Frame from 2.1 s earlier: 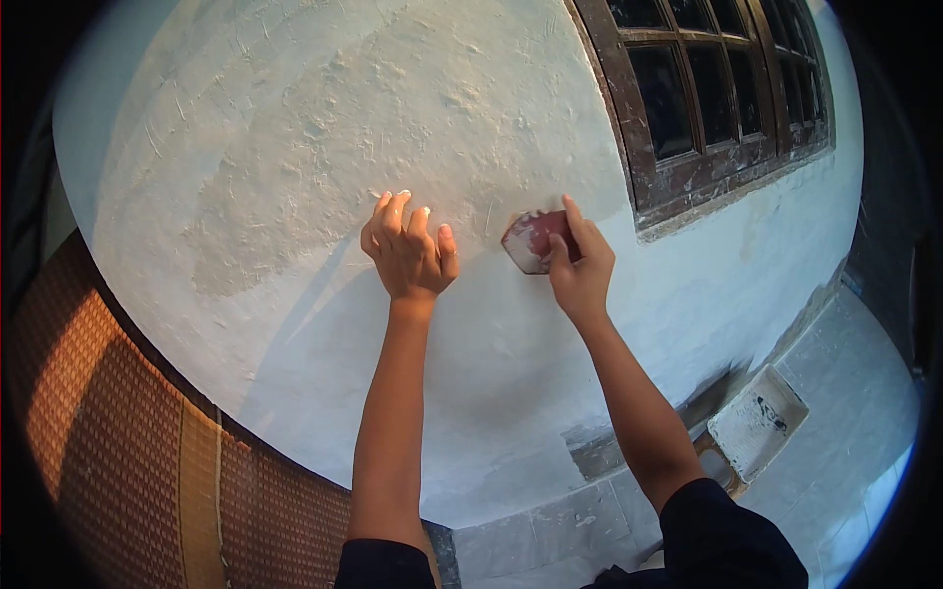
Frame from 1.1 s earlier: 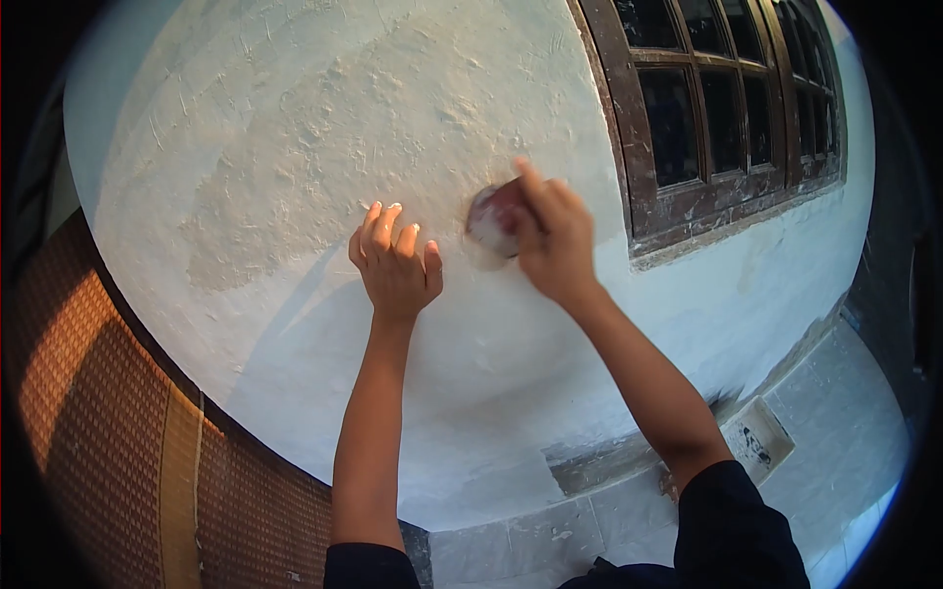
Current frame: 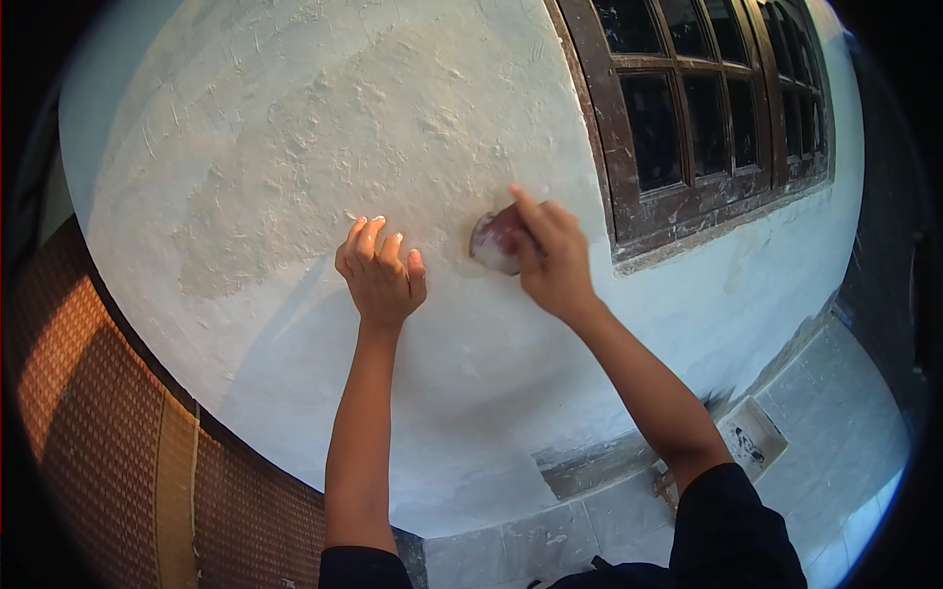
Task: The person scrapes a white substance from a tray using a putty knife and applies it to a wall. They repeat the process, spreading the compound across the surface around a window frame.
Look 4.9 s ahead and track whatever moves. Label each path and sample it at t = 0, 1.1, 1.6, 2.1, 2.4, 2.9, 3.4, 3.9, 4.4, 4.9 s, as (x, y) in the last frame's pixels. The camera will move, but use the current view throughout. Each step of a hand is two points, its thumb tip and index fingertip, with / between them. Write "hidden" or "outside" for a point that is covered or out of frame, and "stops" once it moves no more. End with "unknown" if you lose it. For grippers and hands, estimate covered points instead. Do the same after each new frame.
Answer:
red putty scraper: (502, 239) (556, 251) (514, 262) (584, 214) (563, 173) (587, 180) (570, 206) (648, 187) (628, 247) (707, 325)
left hand: (413, 250)/(396, 230) (433, 246)/(415, 229) (430, 244)/(409, 225) (433, 243)/(414, 225) (436, 243)/(415, 223) (451, 249)/(419, 223) (453, 248)/(422, 225) (459, 258)/(438, 230) (518, 326)/(514, 305) (659, 378)/(662, 364)
right hand: (539, 228)/(532, 178) (575, 251)/(586, 210) (536, 265)/(537, 222) (603, 218)/(626, 181) (589, 172)/(599, 133) (611, 179)/(624, 138) (589, 204)/(589, 165) (665, 193)/(684, 167) (644, 247)/(657, 223) (722, 324)/(726, 313)

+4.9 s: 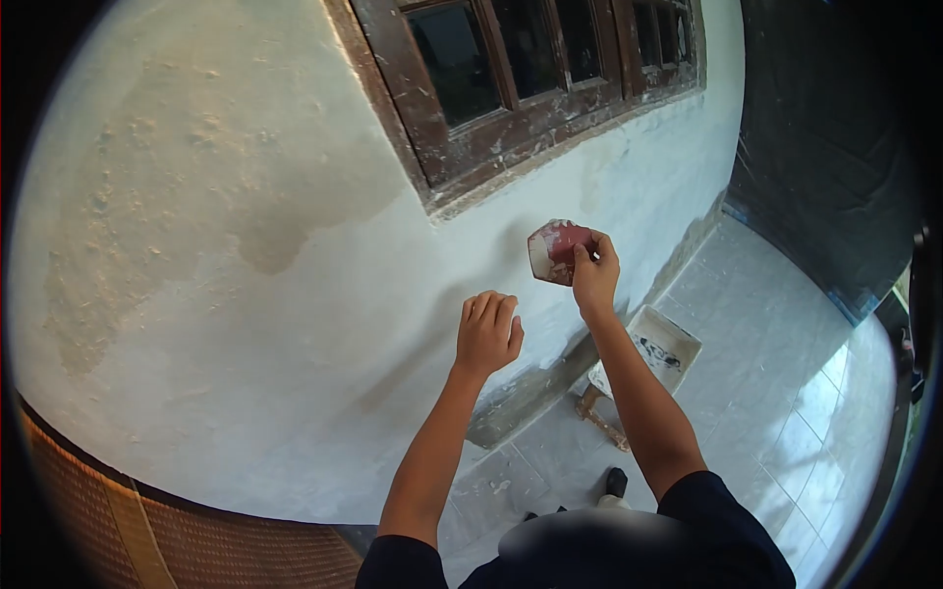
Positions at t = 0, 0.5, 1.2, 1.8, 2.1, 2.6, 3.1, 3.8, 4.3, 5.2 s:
red putty scraper: (560, 250) (654, 267) (683, 313) (674, 341) (667, 332) (651, 339) (647, 347) (654, 354) (659, 350) (647, 363)
left hand: (516, 318)/(514, 303) (617, 315)/(620, 300) (650, 343)/(652, 325) (636, 368)/(635, 351) (628, 377)/(626, 359) (617, 385)/(604, 365) (615, 388)/(597, 373) (613, 394)/(594, 381) stops
right hand: (578, 245)/(580, 233) (669, 263)/(670, 254) (694, 310)/(691, 304) (681, 338)/(682, 332) (672, 333)/(670, 326) (658, 350)/(649, 336) (655, 357)/(647, 345) (661, 352)/(659, 346) (663, 343)/(662, 338) (653, 356)/(652, 350)

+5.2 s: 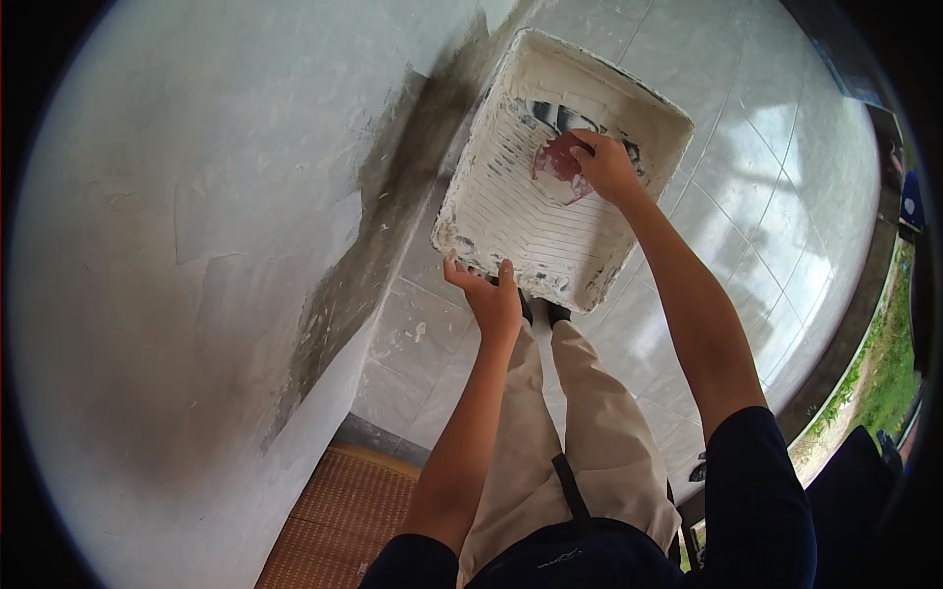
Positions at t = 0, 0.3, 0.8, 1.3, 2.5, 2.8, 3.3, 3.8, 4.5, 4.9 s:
red putty scraper: (561, 165) (562, 169) (546, 199) (402, 220) hidden hidden hidden hidden hidden hidden
left hand: (504, 262)/(452, 251) (502, 264)/(446, 253) (486, 282)/(429, 266) (346, 392)/(272, 383) unknown
right hand: (573, 149)/(569, 132) (573, 155)/(569, 136) (557, 181)/(549, 163) (428, 182)/(394, 171) unknown

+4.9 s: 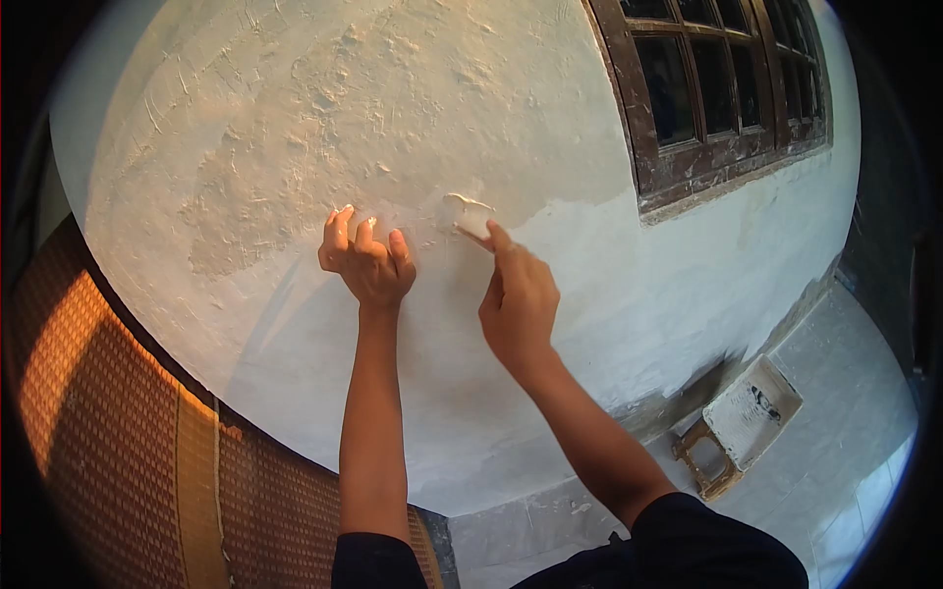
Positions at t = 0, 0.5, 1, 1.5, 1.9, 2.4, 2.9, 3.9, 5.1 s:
red putty scraper: (473, 224) (504, 157) (496, 185) (475, 193) (504, 143) (509, 164) (493, 181) (497, 168) (473, 192)
left hand: (390, 231)/(372, 218) (421, 216)/(396, 199) stops
right hand: (500, 269)/(491, 226) (531, 148)/(511, 101) (533, 171)/(508, 128) (512, 182)/(478, 142) (528, 143)/(512, 96) (535, 164)/(522, 117) (519, 176)/(485, 143) (533, 159)/(508, 113) (511, 184)/(479, 146)

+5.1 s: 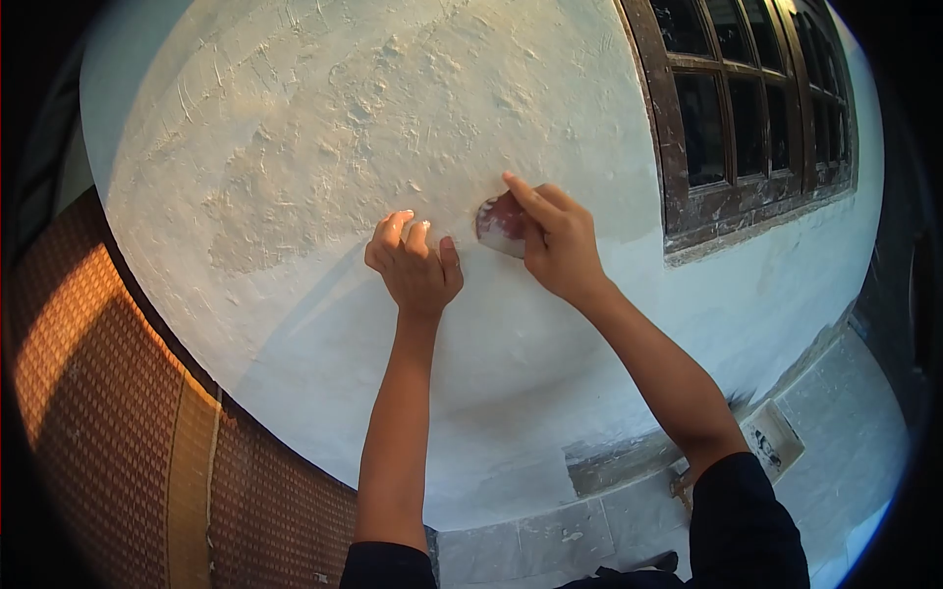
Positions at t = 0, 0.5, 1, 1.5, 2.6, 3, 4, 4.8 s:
red putty scraper: (504, 222) (540, 176) (544, 196) (541, 198) (517, 228) (559, 188) (637, 181) (769, 317)
right hand: (542, 217)/(514, 176) (567, 183)/(561, 129) (576, 192)/(558, 150) (580, 196)/(566, 148) (564, 212)/(548, 164) (588, 189)/(575, 144) (664, 183)/(671, 144) (785, 313)/(784, 299)

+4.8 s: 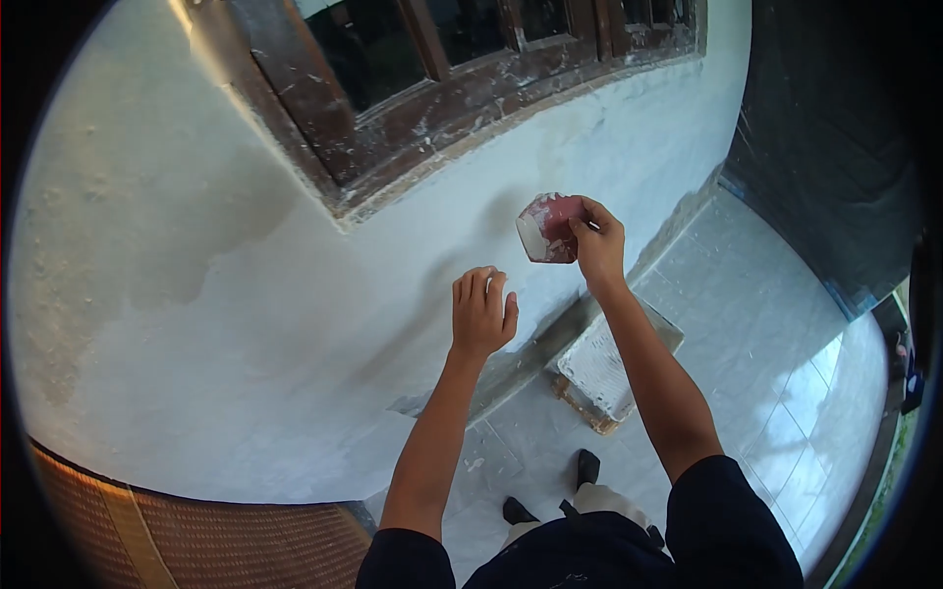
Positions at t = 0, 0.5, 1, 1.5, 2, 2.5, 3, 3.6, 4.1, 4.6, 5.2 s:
red putty scraper: (551, 228) (647, 278) (663, 313) (669, 330) (656, 328) (654, 330) (644, 330) (639, 331) (641, 341) (624, 349) (615, 325)
left hand: (511, 294)/(504, 275) (605, 313)/(607, 297) (620, 342)/(624, 327) (612, 351)/(615, 335) (598, 356)/(601, 338) (597, 358)/(597, 338) (597, 365)/(596, 343) (583, 374)/(572, 353) (582, 375)/(560, 363) (581, 373)/(558, 360) (576, 352)/(568, 329)
right hand: (573, 219)/(572, 199) (663, 275)/(659, 267) (675, 312)/(672, 303) (677, 333)/(678, 326) (662, 336)/(659, 325) (657, 338)/(653, 325) (651, 340)/(645, 329) (645, 334)/(640, 327) (648, 335)/(648, 328) (631, 345)/(630, 339) (624, 323)/(620, 316)

